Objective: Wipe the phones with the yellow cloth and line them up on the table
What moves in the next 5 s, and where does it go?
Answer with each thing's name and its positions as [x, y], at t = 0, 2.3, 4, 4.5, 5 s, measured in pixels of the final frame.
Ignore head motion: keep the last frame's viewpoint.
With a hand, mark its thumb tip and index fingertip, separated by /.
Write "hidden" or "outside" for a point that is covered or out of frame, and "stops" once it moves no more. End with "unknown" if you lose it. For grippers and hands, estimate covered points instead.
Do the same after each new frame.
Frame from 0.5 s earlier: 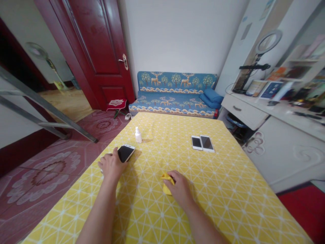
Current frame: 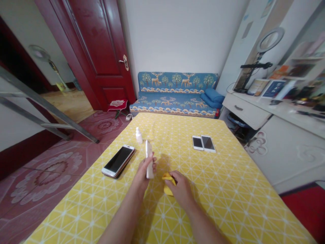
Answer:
yellow cloth: [168, 183] [153, 194] [167, 177] [168, 180] [167, 180]
white-backed phone: [149, 160] hidden [157, 171] [156, 170] [167, 183]
right hand: [167, 179]/[166, 177] [158, 195]/[150, 192] [171, 180]/[163, 176] [173, 186]/[166, 181] [172, 181]/[165, 174]

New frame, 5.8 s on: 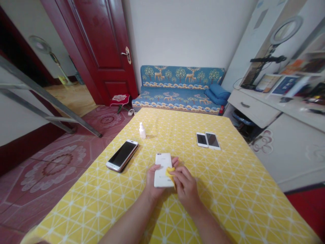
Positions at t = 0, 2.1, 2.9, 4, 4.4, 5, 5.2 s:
yellow cloth: [171, 174] [171, 199] [173, 164] [168, 168] [180, 162] [187, 163] [179, 168]
white-backed phone: [164, 170] [223, 142] stops
white phone with rose-gold back: [122, 154] [122, 154] [122, 154] [124, 147] [158, 156] [163, 161] [164, 161]
left hand: [162, 165]/[171, 158] [179, 170]/[184, 169] [148, 154]/[150, 148] [131, 152]/[111, 144] [159, 156]/[160, 156] [165, 162]/[170, 162] [165, 162]/[169, 165]
right hand: [177, 177]/[169, 173] [227, 146]/[227, 146] [174, 171]/[172, 166] [171, 175]/[169, 169] [182, 165]/[180, 165] [188, 169]/[186, 182] [182, 174]/[183, 191]

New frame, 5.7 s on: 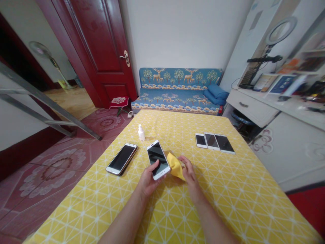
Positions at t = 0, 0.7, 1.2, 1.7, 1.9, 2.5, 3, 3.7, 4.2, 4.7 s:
yellow cloth: [175, 166] [195, 162] [166, 171] [185, 155] [175, 161] [169, 167] [176, 159] [183, 164] [185, 161] [189, 159]
white phone with rose-gold back: [158, 160] [165, 165] [169, 167] [175, 181] [175, 179] [157, 163] [174, 179] [165, 164] [172, 179] [172, 181]
left hand: [160, 161]/[164, 162] [166, 164]/[172, 163] [157, 159]/[174, 167] [168, 168]/[184, 180] [165, 169]/[180, 176] [146, 157]/[164, 159] [167, 168]/[178, 171] [161, 161]/[166, 162] [172, 169]/[177, 162] [173, 181]/[185, 179]
right hand: [183, 168]/[181, 158] [192, 164]/[191, 163] [166, 181]/[161, 178] [187, 166]/[181, 162] [180, 171]/[171, 166] [171, 181]/[166, 184] [177, 171]/[172, 170] [183, 172]/[179, 172] [186, 174]/[179, 173] [190, 171]/[184, 174]

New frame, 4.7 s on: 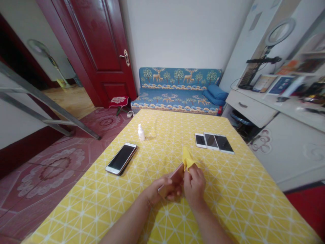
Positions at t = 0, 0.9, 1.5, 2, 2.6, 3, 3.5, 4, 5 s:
yellow cloth: [188, 159] [157, 178] [183, 156] [169, 189] [173, 194] [173, 194] [173, 194] [173, 194] [169, 189]
white phone with rose-gold back: [172, 180] [173, 180] [173, 180] [179, 172] [184, 162] [229, 168] [228, 163] [233, 169] [233, 167]
right hand: [190, 170]/[184, 173] [162, 189]/[159, 192] [185, 165]/[182, 168] [168, 178]/[170, 182] [179, 168]/[180, 158] [220, 169]/[222, 161] [227, 174]/[231, 164] [223, 165]/[228, 161] [166, 201]/[163, 184]

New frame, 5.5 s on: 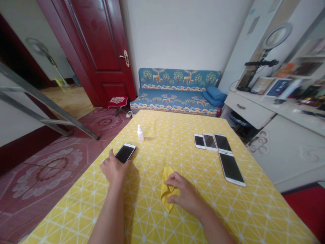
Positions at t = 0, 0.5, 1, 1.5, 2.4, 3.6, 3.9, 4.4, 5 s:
yellow cloth: [168, 190] [168, 190] [183, 175] [191, 173] [195, 170] [172, 159] [173, 166] [162, 171] [189, 166]
white phone in brown case: [122, 156] [132, 152] [160, 162] [166, 167] [167, 169] [171, 182] [171, 176] [161, 163] [174, 180]
left hand: [127, 159]/[112, 150] [141, 153]/[132, 149] [157, 159]/[165, 158] [160, 160]/[173, 163] [162, 161]/[175, 164] [168, 165]/[180, 167] [157, 162]/[176, 171] [147, 159]/[167, 163] [169, 169]/[178, 170]
right hand: [169, 198]/[164, 185] [169, 194]/[165, 188] [187, 172]/[187, 169] [197, 168]/[200, 164] [197, 165]/[197, 162] [179, 170]/[177, 156] [169, 179]/[162, 168] [165, 185]/[156, 181] [192, 165]/[190, 160]

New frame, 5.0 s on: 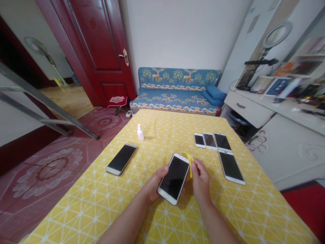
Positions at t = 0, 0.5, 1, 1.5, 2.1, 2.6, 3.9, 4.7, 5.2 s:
yellow cloth: [189, 165] [160, 176] [184, 164] [166, 167] [163, 197] [167, 198] stops
white phone in brown case: [174, 178] [167, 164] [173, 183] [159, 166] [153, 162] [194, 161] [211, 161] [215, 161] [216, 162]
left hand: [170, 167]/[178, 169] [166, 165]/[168, 168] [176, 188]/[183, 177] [158, 166]/[165, 159] [152, 157]/[156, 152] [174, 173]/[174, 162] [176, 172]/[176, 165] [175, 171]/[176, 165] [162, 162]/[162, 158]
right hand: [193, 164]/[190, 159] [164, 191]/[159, 188] [188, 164]/[183, 155] [173, 178]/[164, 170] [164, 190]/[163, 177] [199, 164]/[200, 158] [210, 168]/[211, 164] [211, 170]/[206, 159] [228, 168]/[237, 166]

